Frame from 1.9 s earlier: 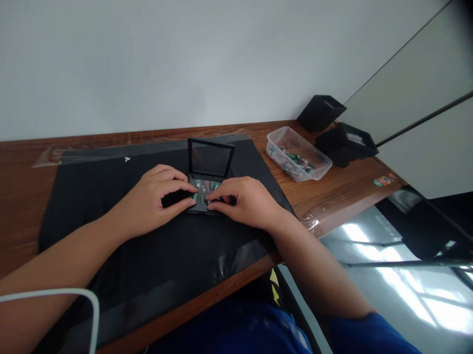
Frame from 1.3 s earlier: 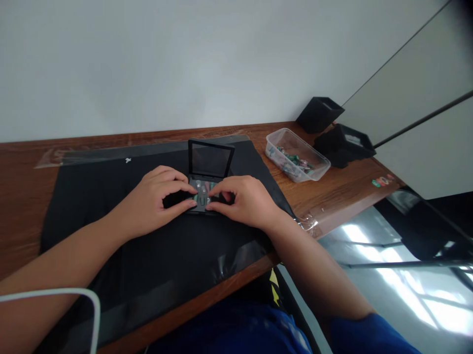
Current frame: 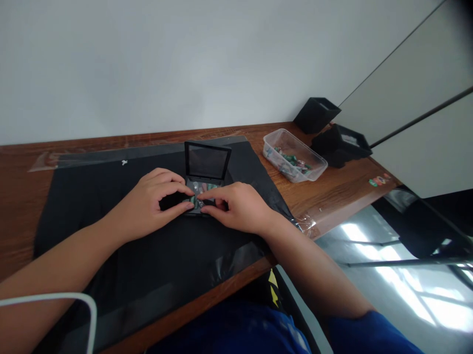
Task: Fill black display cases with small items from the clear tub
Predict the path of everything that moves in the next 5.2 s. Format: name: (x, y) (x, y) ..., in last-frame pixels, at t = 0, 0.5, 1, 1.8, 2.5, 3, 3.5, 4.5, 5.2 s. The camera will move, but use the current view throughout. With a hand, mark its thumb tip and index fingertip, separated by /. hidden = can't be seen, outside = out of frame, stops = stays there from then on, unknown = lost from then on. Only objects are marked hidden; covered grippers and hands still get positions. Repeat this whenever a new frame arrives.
right hand: (203, 209)/(196, 199) (202, 210)/(202, 200) (212, 191)/(212, 189) (278, 160)/(277, 156) (285, 151)/(286, 149) (288, 155)/(288, 154) (281, 145)/(280, 141) (280, 163)/(281, 160) (289, 155)/(285, 154)

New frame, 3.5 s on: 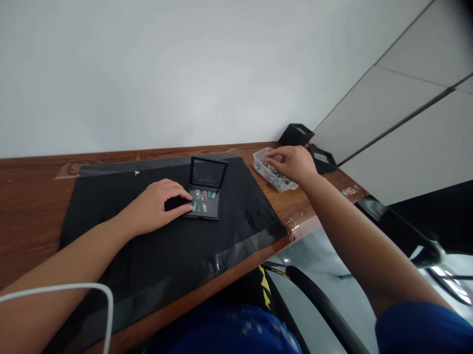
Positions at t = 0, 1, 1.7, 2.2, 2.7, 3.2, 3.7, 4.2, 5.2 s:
right hand: (268, 160)/(267, 158) (268, 175)/(270, 173) (275, 169)/(272, 168) (220, 198)/(213, 201) (218, 197)/(213, 198) (216, 204)/(212, 197) (220, 199)/(215, 193) (223, 197)/(218, 192) (215, 204)/(211, 204)

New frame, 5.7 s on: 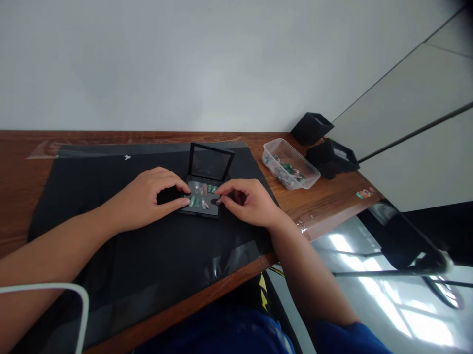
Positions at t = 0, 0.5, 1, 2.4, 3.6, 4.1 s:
left hand: (189, 201)/(189, 194) (189, 201)/(189, 194) (188, 202)/(189, 193) (196, 205)/(200, 200) (195, 204)/(194, 199) (191, 199)/(193, 195)
right hand: (223, 200)/(215, 196) (222, 199)/(216, 195) (207, 208)/(207, 205) (206, 210)/(199, 208) (198, 209)/(196, 204) (200, 208)/(194, 202)

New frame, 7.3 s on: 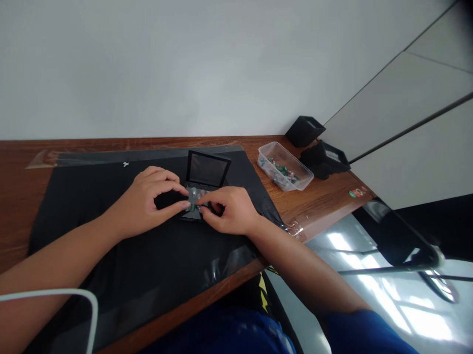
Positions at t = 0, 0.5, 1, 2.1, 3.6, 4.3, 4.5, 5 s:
right hand: (204, 208)/(197, 206) (203, 210)/(199, 208) (204, 208)/(203, 206) (209, 209)/(213, 207) (206, 213)/(208, 213) (208, 209)/(218, 216) (213, 210)/(215, 213) (210, 213)/(209, 209)

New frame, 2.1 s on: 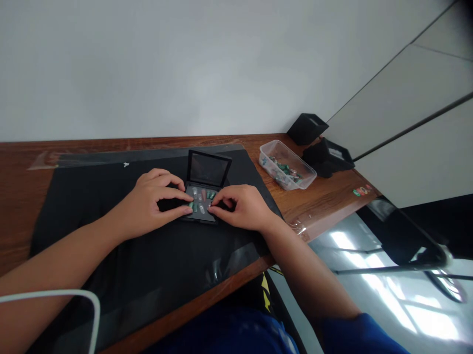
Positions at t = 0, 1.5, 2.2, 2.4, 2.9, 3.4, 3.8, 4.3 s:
right hand: (210, 209)/(214, 207) (207, 213)/(209, 213) (209, 209)/(219, 216) (213, 209)/(216, 213) (211, 213)/(210, 209) (206, 210)/(212, 211) (210, 208)/(215, 212) (213, 207)/(214, 206)

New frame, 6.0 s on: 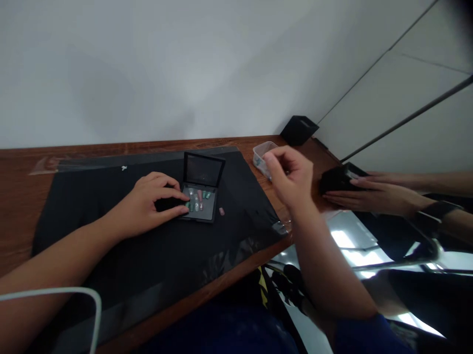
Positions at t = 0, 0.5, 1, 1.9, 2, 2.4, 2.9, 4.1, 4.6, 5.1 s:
mauve false nail: (222, 211) (222, 211) (222, 209) (219, 212) (220, 212) (220, 213) (220, 213) (213, 205) (210, 204) (208, 206)
right hand: (265, 154)/(263, 163) (280, 163)/(282, 167) (222, 214)/(220, 207) (222, 212)/(222, 212) (222, 213)/(222, 213) (223, 214)/(220, 214) (223, 215)/(220, 215) (217, 204)/(214, 207) (214, 208)/(211, 208) (212, 208)/(206, 204)

